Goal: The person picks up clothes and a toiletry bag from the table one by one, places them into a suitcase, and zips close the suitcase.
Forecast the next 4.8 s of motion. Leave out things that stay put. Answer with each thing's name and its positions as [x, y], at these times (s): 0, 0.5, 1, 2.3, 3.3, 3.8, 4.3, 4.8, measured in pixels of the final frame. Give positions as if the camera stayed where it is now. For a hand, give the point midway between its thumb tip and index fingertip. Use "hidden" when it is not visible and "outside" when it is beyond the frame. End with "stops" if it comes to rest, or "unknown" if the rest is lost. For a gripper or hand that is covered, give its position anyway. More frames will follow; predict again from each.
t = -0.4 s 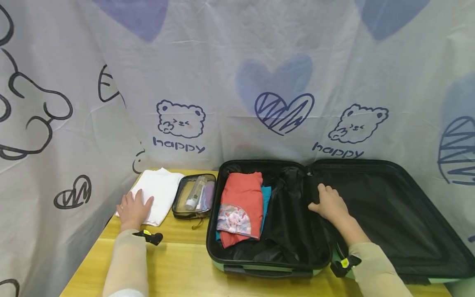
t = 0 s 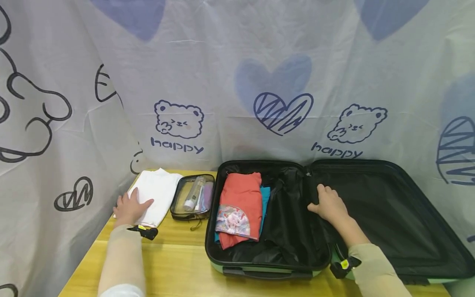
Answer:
folded white garment: [150, 196] [152, 197] [153, 197] [150, 200] [150, 183] [163, 172] [189, 165] [219, 172]
left hand: [149, 191] [149, 193] [150, 196] [146, 189] [147, 175] [157, 163] [181, 155] [209, 158]

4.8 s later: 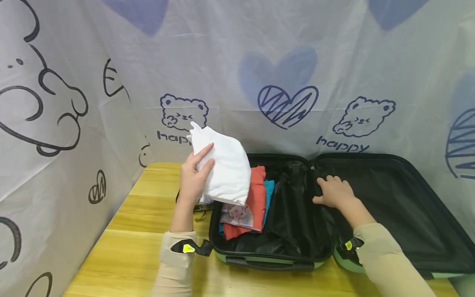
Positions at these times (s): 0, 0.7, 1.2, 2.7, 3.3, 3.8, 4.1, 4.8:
folded white garment: [222, 166] [244, 179] [245, 188] [251, 196] [250, 198] [250, 199] [250, 199] hidden
left hand: [213, 152] [235, 163] [235, 171] [240, 179] [239, 187] [248, 170] [255, 160] unknown

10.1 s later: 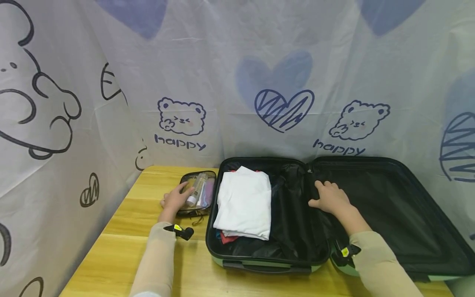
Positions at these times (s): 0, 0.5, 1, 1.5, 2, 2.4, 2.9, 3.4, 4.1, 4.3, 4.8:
clear toiletry bag with black trim: [196, 192] [197, 193] [197, 193] [197, 193] [196, 193] [196, 192] [197, 189] [195, 187] [190, 184] [188, 181] [192, 168]
left hand: [192, 183] [193, 182] [195, 183] [194, 183] [194, 184] [194, 185] [194, 181] [193, 181] [187, 179] [185, 176] [187, 165]

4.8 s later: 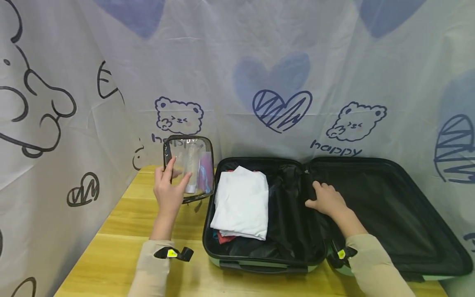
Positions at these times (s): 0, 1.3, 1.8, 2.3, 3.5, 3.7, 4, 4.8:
clear toiletry bag with black trim: [189, 168] [237, 154] [254, 159] [267, 172] [281, 200] [283, 204] [284, 206] [287, 207]
left hand: [184, 165] [228, 149] [246, 151] [258, 163] [270, 183] [276, 188] [275, 189] [280, 198]

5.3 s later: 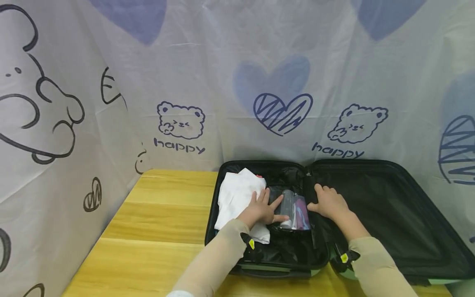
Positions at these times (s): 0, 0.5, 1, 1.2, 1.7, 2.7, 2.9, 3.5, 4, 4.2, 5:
left hand: [282, 202] [282, 202] [280, 199] [278, 193] [263, 177] [215, 187] [216, 194] [223, 204] stops

